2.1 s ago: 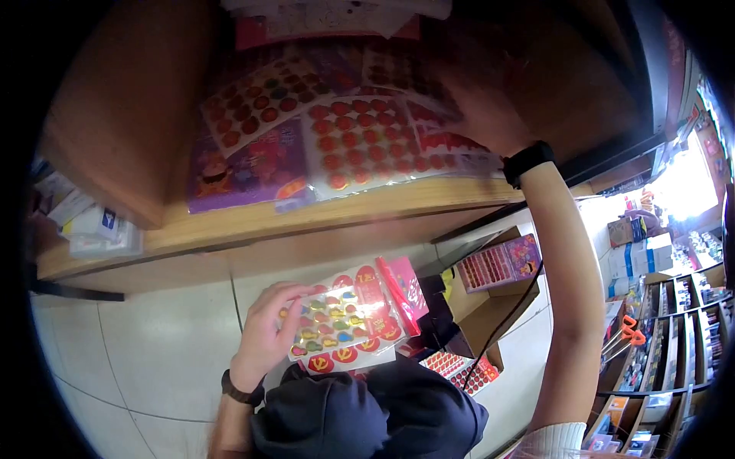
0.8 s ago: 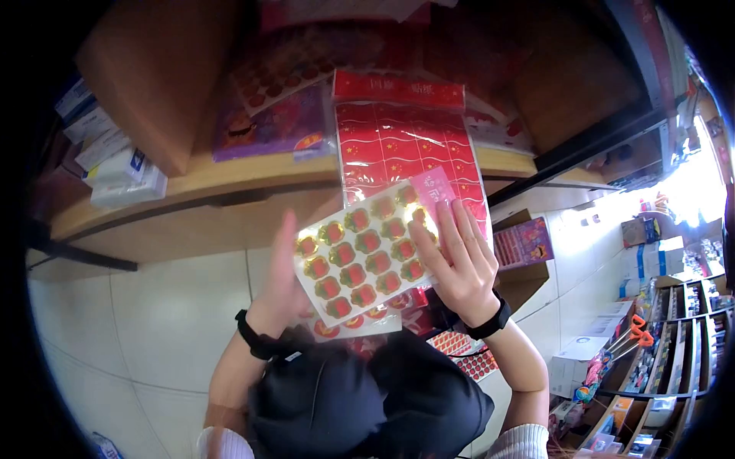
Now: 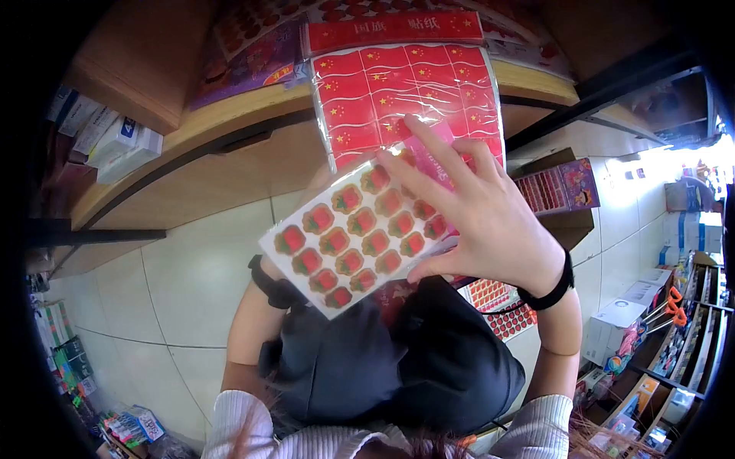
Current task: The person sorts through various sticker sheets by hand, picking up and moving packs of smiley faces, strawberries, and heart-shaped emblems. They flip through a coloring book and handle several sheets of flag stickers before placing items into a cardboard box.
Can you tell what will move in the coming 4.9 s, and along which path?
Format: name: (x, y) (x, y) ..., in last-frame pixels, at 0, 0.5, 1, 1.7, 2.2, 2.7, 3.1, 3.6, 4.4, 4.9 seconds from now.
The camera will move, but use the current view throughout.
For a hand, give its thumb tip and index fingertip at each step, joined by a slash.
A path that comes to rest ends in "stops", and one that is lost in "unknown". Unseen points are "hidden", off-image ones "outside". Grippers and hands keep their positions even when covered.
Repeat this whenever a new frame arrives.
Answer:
large rectangular flag sticker pack: (408, 115) (373, 163) (371, 142) (275, 125) (301, 132) (262, 169) (251, 179) (251, 176) (257, 161) (334, 141)
gold-edged strawberry sticker sheet: (358, 225) (501, 163) (577, 311) (398, 226) hidden hidden hidden (385, 211) (385, 211) hidden
red round smiley sticker sheet: (384, 28) (384, 28) (384, 28) (384, 28) (384, 28) (384, 28) (368, 13) (580, 148) (499, 298) (489, 294)
left hand: (358, 156)/(379, 153) (331, 138)/(337, 127) (315, 126)/(314, 118) (212, 191)/(155, 144) (212, 175)/(233, 150) (212, 228)/(225, 197) (201, 241)/(215, 207) (170, 233)/(181, 205) (211, 201)/(193, 172) (244, 165)/(269, 149)
right hand: (418, 264)/(394, 157) (556, 205)/(559, 193) (600, 330)/(603, 319) (447, 196)/(447, 173) (532, 92)/(527, 79) (395, 49)/(390, 6) (423, 23)/(403, 2) (647, 129)/(653, 120) (545, 296)/(540, 294) (616, 197)/(612, 182)

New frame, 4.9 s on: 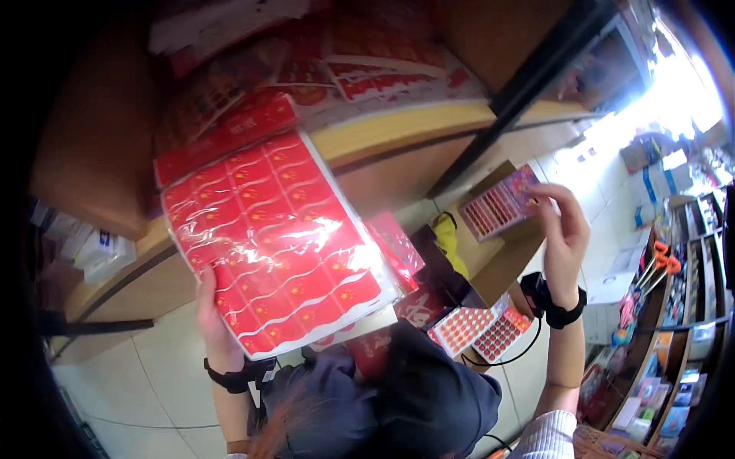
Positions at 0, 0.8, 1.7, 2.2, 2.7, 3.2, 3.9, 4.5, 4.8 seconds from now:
large rectangular flag sticker pack: (273, 229) (259, 228) (253, 230) (253, 225) (252, 222) (248, 225) (261, 273) (273, 297) hidden
red and gold emblem sticker packs: hidden hidden hidden hidden hidden hidden (248, 181) (258, 200) (264, 231)
left hand: (204, 265)/(222, 246) (211, 269)/(227, 251) (211, 267)/(224, 247) (214, 263)/(226, 244) (213, 261)/(228, 244) (217, 260)/(226, 243) (225, 258)/(235, 234) (229, 258)/(241, 239) (229, 260)/(238, 239)
right hand: (543, 204)/(534, 190) (358, 76)/(357, 55) (399, 41)/(394, 20) (365, 42)/(342, 18) (396, 30)/(377, 9) (401, 39)/(372, 22) (269, 250)/(234, 221) (349, 158)/(360, 116) (353, 226)/(358, 187)

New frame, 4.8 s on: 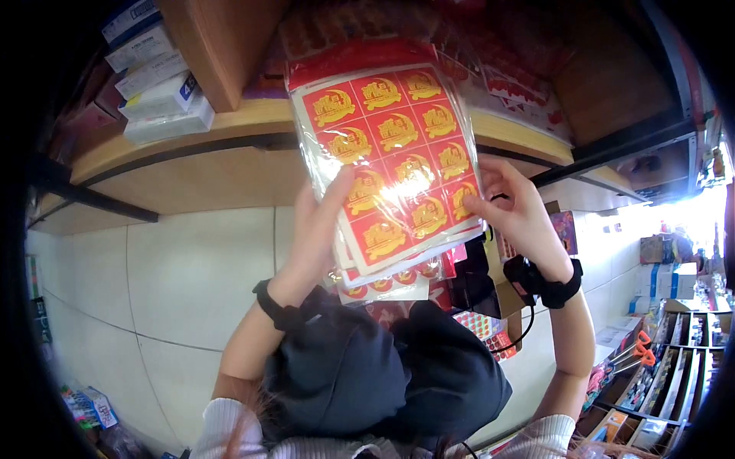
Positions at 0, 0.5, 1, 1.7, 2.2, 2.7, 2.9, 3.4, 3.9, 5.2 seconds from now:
red and gold emblem sticker packs: (388, 161) (426, 186) (429, 215) (445, 209) (435, 217) (427, 205) (430, 223) (400, 247) (400, 247) (400, 291)
left hand: (348, 170)/(352, 157) (371, 220)/(363, 189) (391, 234)/(380, 195) (384, 220)/(368, 175) (389, 228)/(375, 197) (386, 231)/(371, 199) (387, 243)/(376, 204) (368, 252)/(352, 222) (374, 252)/(347, 216) (347, 229)/(342, 207)
right hand: (471, 193)/(478, 165) (462, 226)/(484, 196) (449, 244)/(471, 218) (468, 243)/(499, 218) (451, 247)/(481, 225) (454, 241)/(469, 220) (457, 263)/(469, 238) (436, 265)/(450, 239) (507, 175)/(510, 167) (495, 64)/(492, 38)

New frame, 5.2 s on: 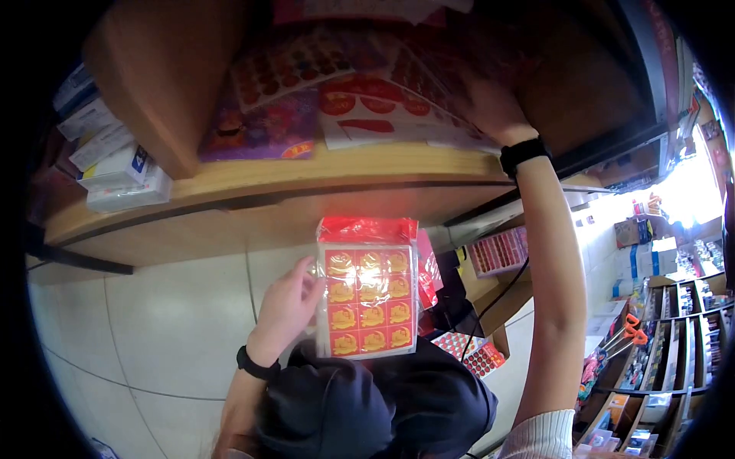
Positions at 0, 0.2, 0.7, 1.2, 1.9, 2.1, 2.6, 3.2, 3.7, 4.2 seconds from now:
wavy flag sticker packs: (465, 92) (468, 76) (468, 59) (384, 220) (389, 230) (416, 236) (424, 239) (423, 241) (410, 234) (415, 235)
left hand: (321, 281)/(313, 259) (323, 282)/(317, 258) (324, 291)/(320, 267) (388, 307)/(393, 269) (340, 272)/(352, 254) (338, 270)/(343, 248) (345, 262)/(353, 243) (347, 261)/(353, 242) (337, 260)/(349, 241) (351, 270)/(363, 255)
right hand: (457, 91)/(453, 62) (452, 85)/(438, 59) (487, 85)/(486, 80) (455, 282)/(452, 258) (480, 294)/(479, 270) (475, 301)/(480, 279) (459, 280)/(507, 242) (445, 310)/(472, 274) (453, 287)/(453, 260) (452, 273)/(457, 247)

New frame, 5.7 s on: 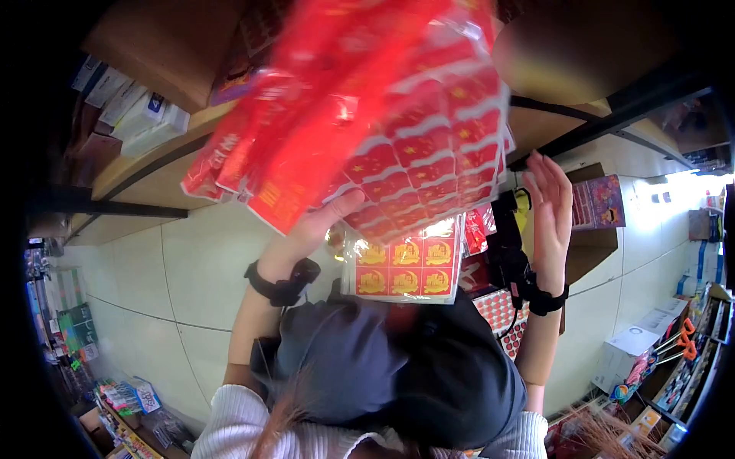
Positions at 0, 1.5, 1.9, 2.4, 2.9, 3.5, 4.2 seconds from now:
wavy flag sticker packs: (379, 126) (439, 162) (423, 170) (444, 205) (492, 215) (407, 227) (404, 229)
left hand: (355, 193)/(357, 184) (377, 222)/(378, 204) (393, 208)/(388, 190) (400, 235)/(401, 206) (340, 195)/(344, 192) (366, 224)/(359, 203) (370, 228)/(365, 207)
right hand: (533, 196)/(540, 159) (463, 231)/(460, 219) (469, 216)/(472, 190) (491, 227)/(490, 207) (525, 238)/(530, 217) (453, 229)/(464, 216) (449, 247)/(470, 235)

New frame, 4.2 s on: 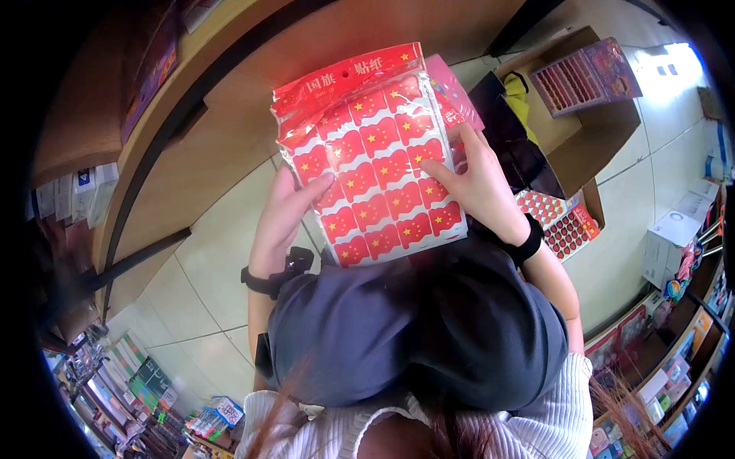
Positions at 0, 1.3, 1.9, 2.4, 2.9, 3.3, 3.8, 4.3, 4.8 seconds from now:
large rectangular flag sticker pack: hidden hidden hidden hidden (415, 156) (364, 155) (329, 155) hidden hidden
red and gold emblem sticker packs: hidden hidden hidden hidden (380, 164) (312, 162) (269, 182) hidden hidden
wavy flag sticker packs: (370, 158) (364, 114) (367, 115) (377, 142) (323, 160) (239, 164) (215, 186) (377, 137) (381, 142)
round hammer-and-sickle sticker pack: hidden hidden hidden hidden hidden hidden (424, 148) (494, 120) (597, 103)
multicoloured shiny sticker sheet: hidden hidden hidden hidden hidden hidden hidden (483, 123) (495, 109)
left hand: (331, 172)/(322, 151) (314, 178)/(309, 159) (325, 160)/(305, 128) (330, 168)/(323, 140) (316, 178)/(319, 146) (302, 172)/(312, 143) (294, 183)/(307, 153) (337, 165)/(333, 134) (351, 160)/(339, 133)
right hand: (430, 162)/(453, 139) (423, 170)/(446, 105) (442, 142)/(442, 103) (455, 143)/(429, 135) (448, 145)/(414, 108) (471, 108)/(430, 108) (470, 155)/(467, 167) (513, 130)/(510, 116) (647, 146)/(646, 147)

